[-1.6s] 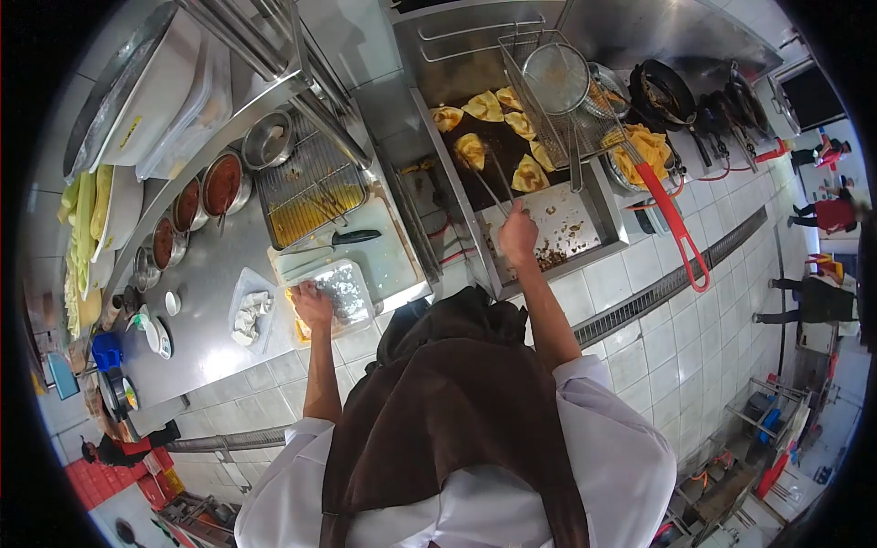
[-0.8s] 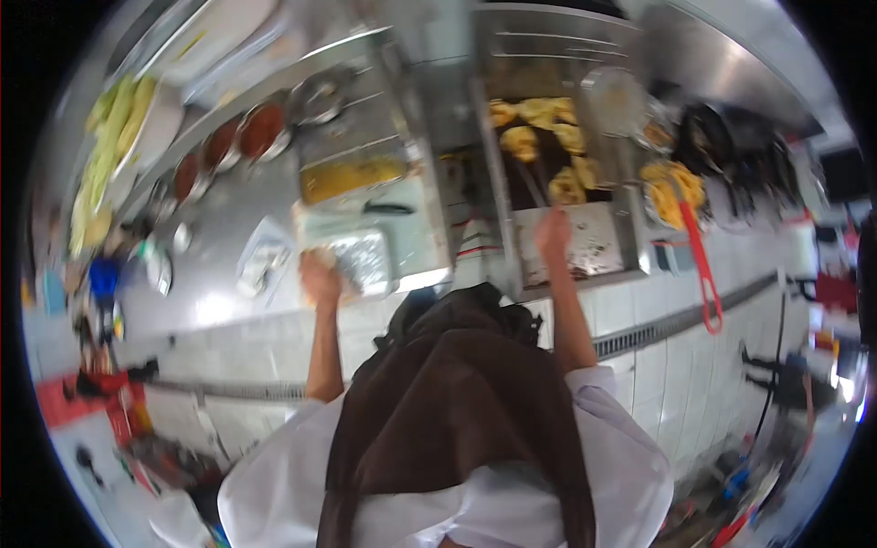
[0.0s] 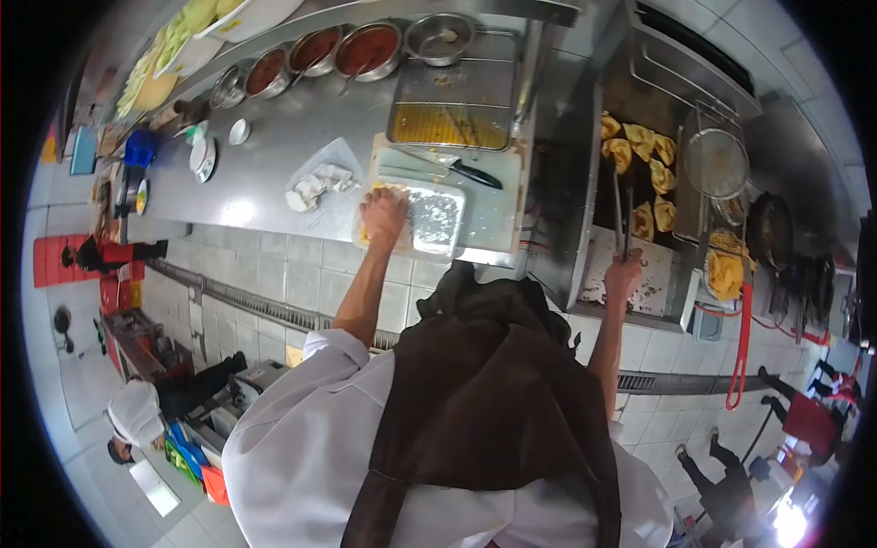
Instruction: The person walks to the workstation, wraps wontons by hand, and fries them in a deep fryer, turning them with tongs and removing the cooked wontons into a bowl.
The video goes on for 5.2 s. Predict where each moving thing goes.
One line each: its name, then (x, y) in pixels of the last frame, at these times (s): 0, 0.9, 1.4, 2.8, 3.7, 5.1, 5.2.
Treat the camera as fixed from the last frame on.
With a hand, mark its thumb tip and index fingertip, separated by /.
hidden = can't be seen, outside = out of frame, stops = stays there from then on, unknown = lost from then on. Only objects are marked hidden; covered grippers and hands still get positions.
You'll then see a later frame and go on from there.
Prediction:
metal tongs: (623, 219) (631, 226) (647, 255) (625, 244) stops
folded yellow wonton: (388, 200) (442, 173) (616, 184) (616, 193) (616, 193) (638, 194) (633, 194)
left hand: (403, 202)/(387, 194) (439, 170)/(434, 158) (622, 178)/(615, 171) (419, 216)/(414, 197) (422, 218)/(414, 198) (425, 220)/(416, 197) (407, 215)/(392, 195)
right hand: (618, 255)/(630, 254) (623, 267)/(636, 266) (632, 294)/(648, 292) (625, 285)/(637, 276) (624, 285)/(635, 284) (622, 282)/(635, 272) (617, 282)/(628, 274)

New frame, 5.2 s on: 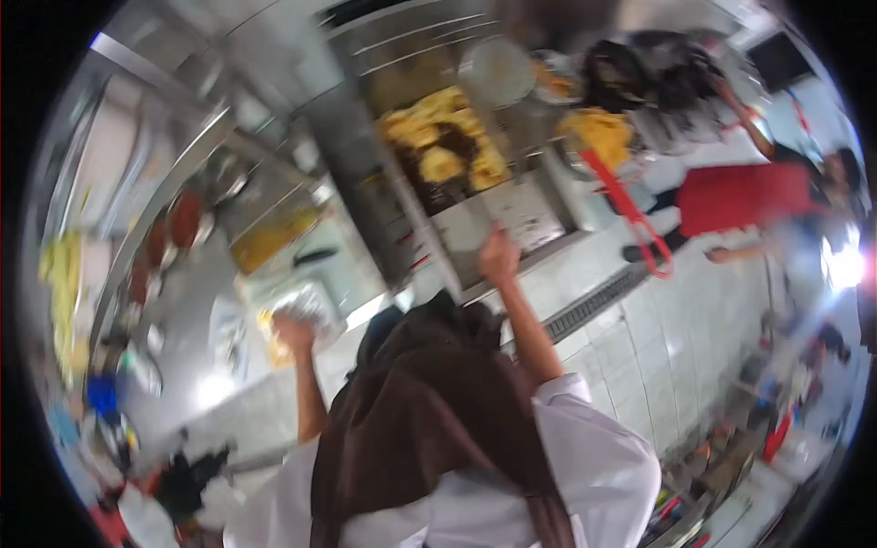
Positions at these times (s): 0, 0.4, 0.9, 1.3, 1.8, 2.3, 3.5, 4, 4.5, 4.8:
metal tongs: (473, 201) (475, 201) (469, 206) (466, 210) (467, 197) (480, 193) (450, 192) (455, 190) (460, 193) (448, 209)
folded yellow wonton: (440, 164) (450, 165) (434, 168) (432, 171) (438, 159) (451, 154) (428, 158) (431, 158) (424, 176) (425, 181)
right hand: (486, 245)/(493, 229) (487, 237)/(493, 230) (486, 242)/(493, 223) (488, 245)/(491, 230) (488, 239)/(496, 222) (514, 231)/(511, 206) (469, 225)/(475, 207) (474, 222)/(481, 206) (485, 230)/(498, 209) (469, 241)/(474, 219)

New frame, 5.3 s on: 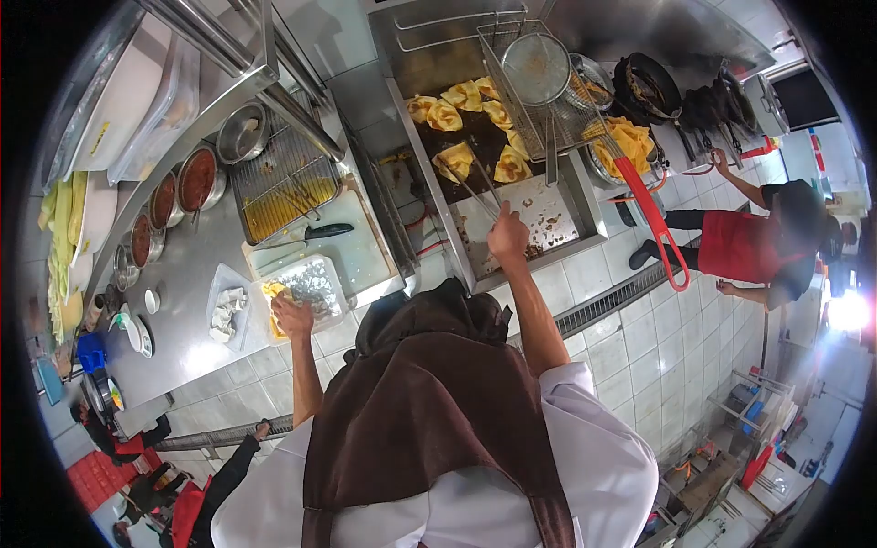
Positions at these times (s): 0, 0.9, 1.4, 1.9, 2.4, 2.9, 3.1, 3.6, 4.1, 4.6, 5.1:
metal tongs: (480, 188) (492, 175) (480, 191) (475, 191) (482, 184) (491, 185) (485, 187) (491, 184) (489, 169) (508, 147) (510, 139)
folded yellow wonton: (454, 162) (458, 153) (467, 147) (480, 139) stops
folded yellow wonton: hidden hidden (292, 316) (287, 318) (265, 311) (294, 274) (322, 257) (379, 221) (434, 181) (457, 196) (456, 195)
left hand: (304, 303)/(280, 292) (302, 302)/(279, 290) (284, 320)/(271, 307) (275, 319)/(272, 319) (266, 321)/(262, 315) (287, 271)/(286, 266) (321, 256)/(316, 247) (373, 224)/(368, 220) (428, 187)/(427, 172) (455, 202)/(453, 190) (443, 191)/(445, 185)
right hand: (498, 226)/(507, 207) (510, 223)/(525, 202) (495, 224)/(507, 210) (494, 223)/(505, 213) (500, 217)/(512, 208) (504, 218)/(521, 202) (503, 220)/(516, 208) (506, 218)/(518, 204) (503, 221)/(516, 216) (480, 199)/(482, 209) (472, 200)/(486, 194)

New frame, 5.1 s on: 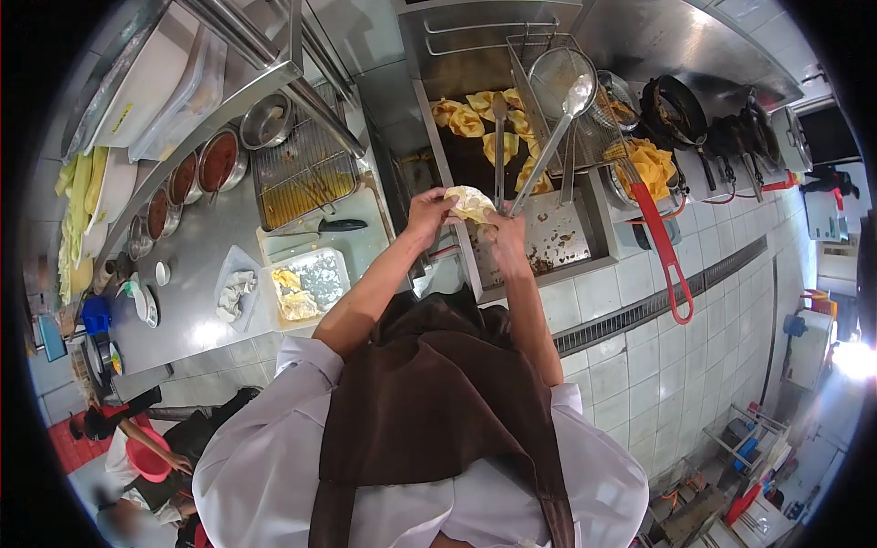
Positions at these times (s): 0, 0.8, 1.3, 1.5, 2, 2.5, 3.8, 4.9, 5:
metal tongs: (529, 153) (538, 133) (532, 142) (531, 148) (525, 199) (509, 189) (505, 202) stops
folded yellow wonton: (470, 204) (478, 187) (471, 194) (467, 190) (468, 146) (467, 152) (472, 166) stops
left hand: (458, 198)/(460, 193) (453, 196)/(457, 194) (454, 180)/(457, 180) (465, 173)/(465, 172) (473, 141)/(476, 136) (449, 211)/(447, 211) (372, 274)/(374, 268) stops
right hand: (485, 210)/(500, 206) (493, 187)/(504, 182) (486, 196)/(497, 194) (496, 204)/(504, 209) (534, 251)/(538, 257) (528, 232)/(537, 217) (520, 244)/(529, 231) stops

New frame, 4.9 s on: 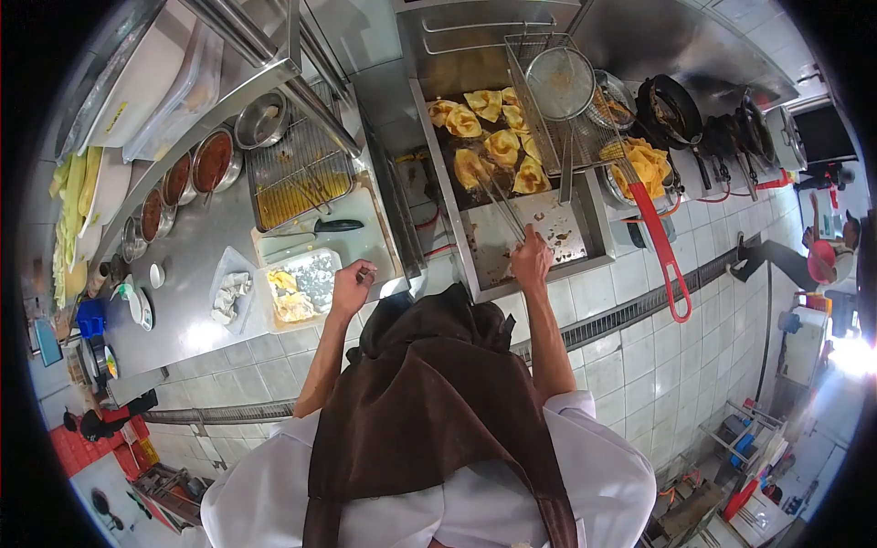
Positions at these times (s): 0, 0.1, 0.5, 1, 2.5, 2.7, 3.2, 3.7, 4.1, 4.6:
metal tongs: (503, 203) (502, 204) (497, 210) (489, 178) (486, 174) (484, 171) (483, 165) (488, 167) (485, 166) (494, 170)
folded yellow wonton: (462, 122) (462, 122) (462, 122) (462, 122) (472, 137) (468, 139) (470, 137) (473, 137) (473, 135) (479, 142)
left hand: (370, 275)/(373, 268) (371, 275)/(374, 268) (370, 275)/(372, 267) (364, 275)/(367, 268) (366, 275)/(369, 269) (365, 273)/(367, 267) (365, 276)/(367, 269) (351, 284)/(352, 276) stops
right hand: (521, 245)/(528, 229) (520, 246)/(527, 230) (517, 251)/(526, 235) (506, 220)/(516, 205) (493, 211)/(501, 196) stops

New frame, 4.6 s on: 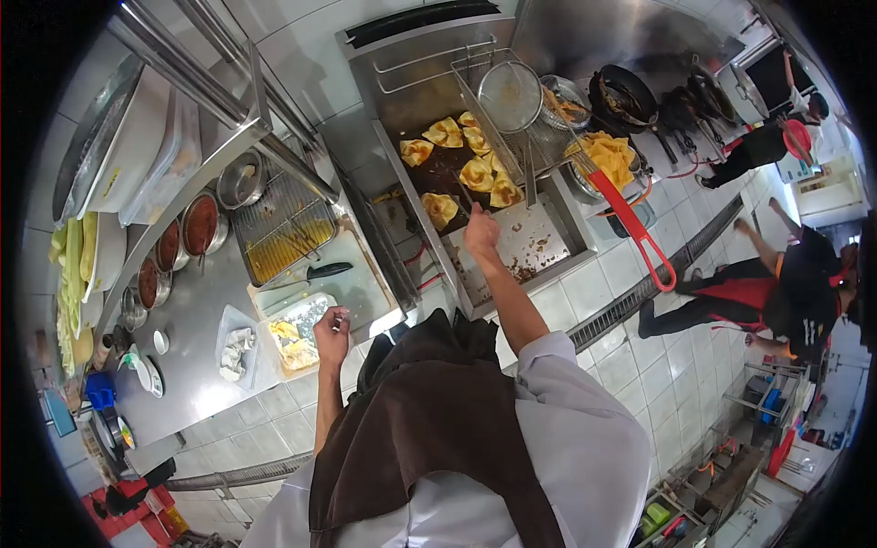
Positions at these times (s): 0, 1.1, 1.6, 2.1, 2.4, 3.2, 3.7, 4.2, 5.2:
metal tongs: (465, 192) (482, 218) (467, 205) (462, 198) (458, 198) (469, 187) (465, 191) (459, 184) (449, 194)
folded yellow wonton: (447, 169) (446, 181) (442, 174) (440, 174) (441, 170) (451, 159) (445, 168) (438, 170) (424, 173)
right hand: (472, 226)/(478, 208) (499, 246)/(509, 245) (478, 231)/(479, 233) (473, 221)/(481, 218) (468, 226)/(483, 221) (482, 215)/(485, 205) (477, 223)/(482, 210) (474, 216)/(478, 200) (469, 238)/(475, 220)

